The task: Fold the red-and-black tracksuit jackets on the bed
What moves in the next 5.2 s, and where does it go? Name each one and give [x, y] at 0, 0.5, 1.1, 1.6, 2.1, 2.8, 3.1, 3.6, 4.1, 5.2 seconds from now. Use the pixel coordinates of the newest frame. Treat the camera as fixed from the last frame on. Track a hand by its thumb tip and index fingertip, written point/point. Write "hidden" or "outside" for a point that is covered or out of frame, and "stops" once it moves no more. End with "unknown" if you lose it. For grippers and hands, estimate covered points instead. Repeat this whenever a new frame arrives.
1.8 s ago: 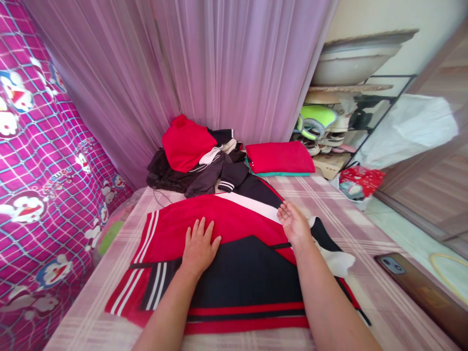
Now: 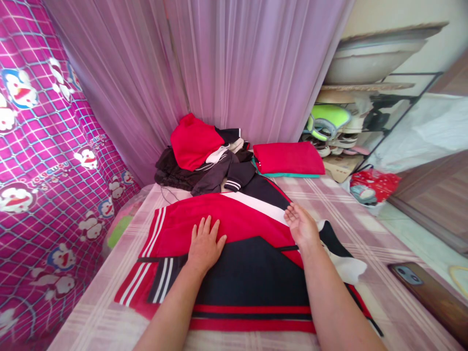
right hand: [292, 203]/[293, 204] [291, 203]/[292, 204] [290, 202]/[292, 204] [290, 203]/[292, 204] [291, 203]/[292, 204] [290, 203]/[291, 204] [290, 203]/[291, 204] [270, 211]/[267, 209] [247, 196]/[251, 188] [256, 191]/[261, 184]

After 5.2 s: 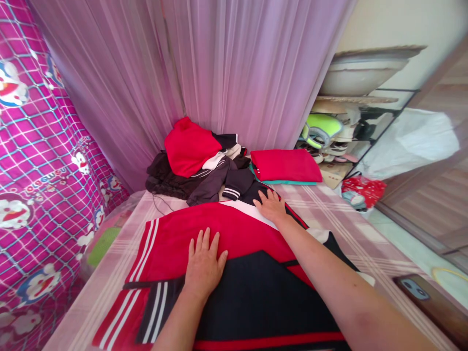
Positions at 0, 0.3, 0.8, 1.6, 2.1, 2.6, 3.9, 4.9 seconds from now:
red, black and white tracksuit jacket: [245, 263] [245, 263] [245, 263] [245, 263] [245, 263] [246, 262] [243, 261] [235, 266]
right hand: [256, 200]/[260, 192] [261, 201]/[266, 194] [252, 210]/[255, 201] [266, 204]/[263, 200] [288, 201]/[287, 197] [290, 201]/[290, 197] [285, 192]/[281, 190] [330, 205]/[324, 199]

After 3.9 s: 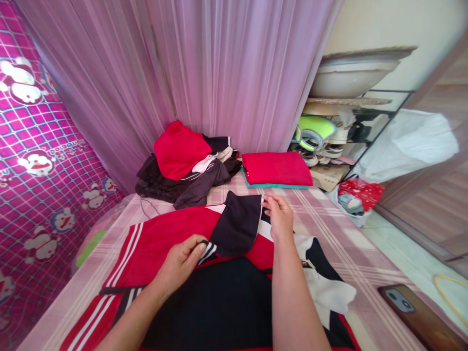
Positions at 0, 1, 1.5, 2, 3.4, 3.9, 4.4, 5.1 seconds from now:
red, black and white tracksuit jacket: [223, 268] [212, 278] [213, 308] [213, 309] [223, 288] [225, 272] [225, 272] [221, 274]
left hand: [205, 245]/[208, 250] [151, 224]/[153, 224] [130, 254]/[138, 252] [135, 271]/[139, 271] [135, 238]/[133, 239] [150, 227]/[152, 222] [156, 240]/[158, 241] [152, 228]/[157, 226]
right hand: [267, 198]/[264, 196] [303, 213]/[300, 207] [380, 241]/[364, 228] [301, 265]/[285, 245] [293, 213]/[293, 219] [285, 215]/[284, 207] [242, 241]/[237, 240] [230, 228]/[228, 216]

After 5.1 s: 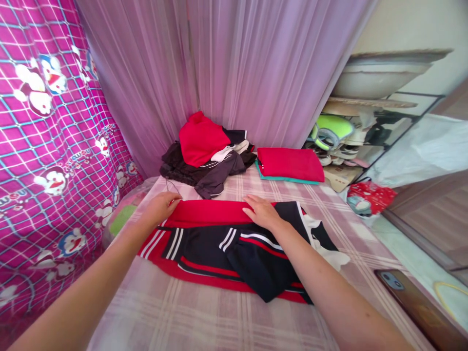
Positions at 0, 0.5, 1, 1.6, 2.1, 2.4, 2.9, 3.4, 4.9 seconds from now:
left hand: [181, 202]/[183, 202] [180, 209]/[175, 206] [174, 205]/[169, 201] [197, 217]/[195, 206] stops
right hand: [246, 209]/[244, 201] [242, 217]/[244, 204] [241, 216]/[244, 203] [242, 215]/[244, 203] [272, 208]/[274, 201] [275, 209]/[279, 199] [289, 224]/[280, 218] stops

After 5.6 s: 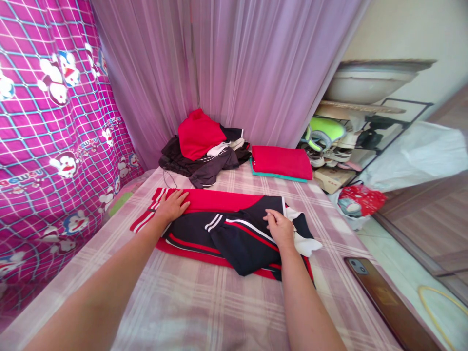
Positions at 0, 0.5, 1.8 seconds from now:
left hand: [188, 202]/[188, 193] [189, 202]/[191, 194] [187, 187]/[183, 186]
right hand: [269, 213]/[264, 211] [269, 213]/[263, 210] [283, 208]/[278, 206]

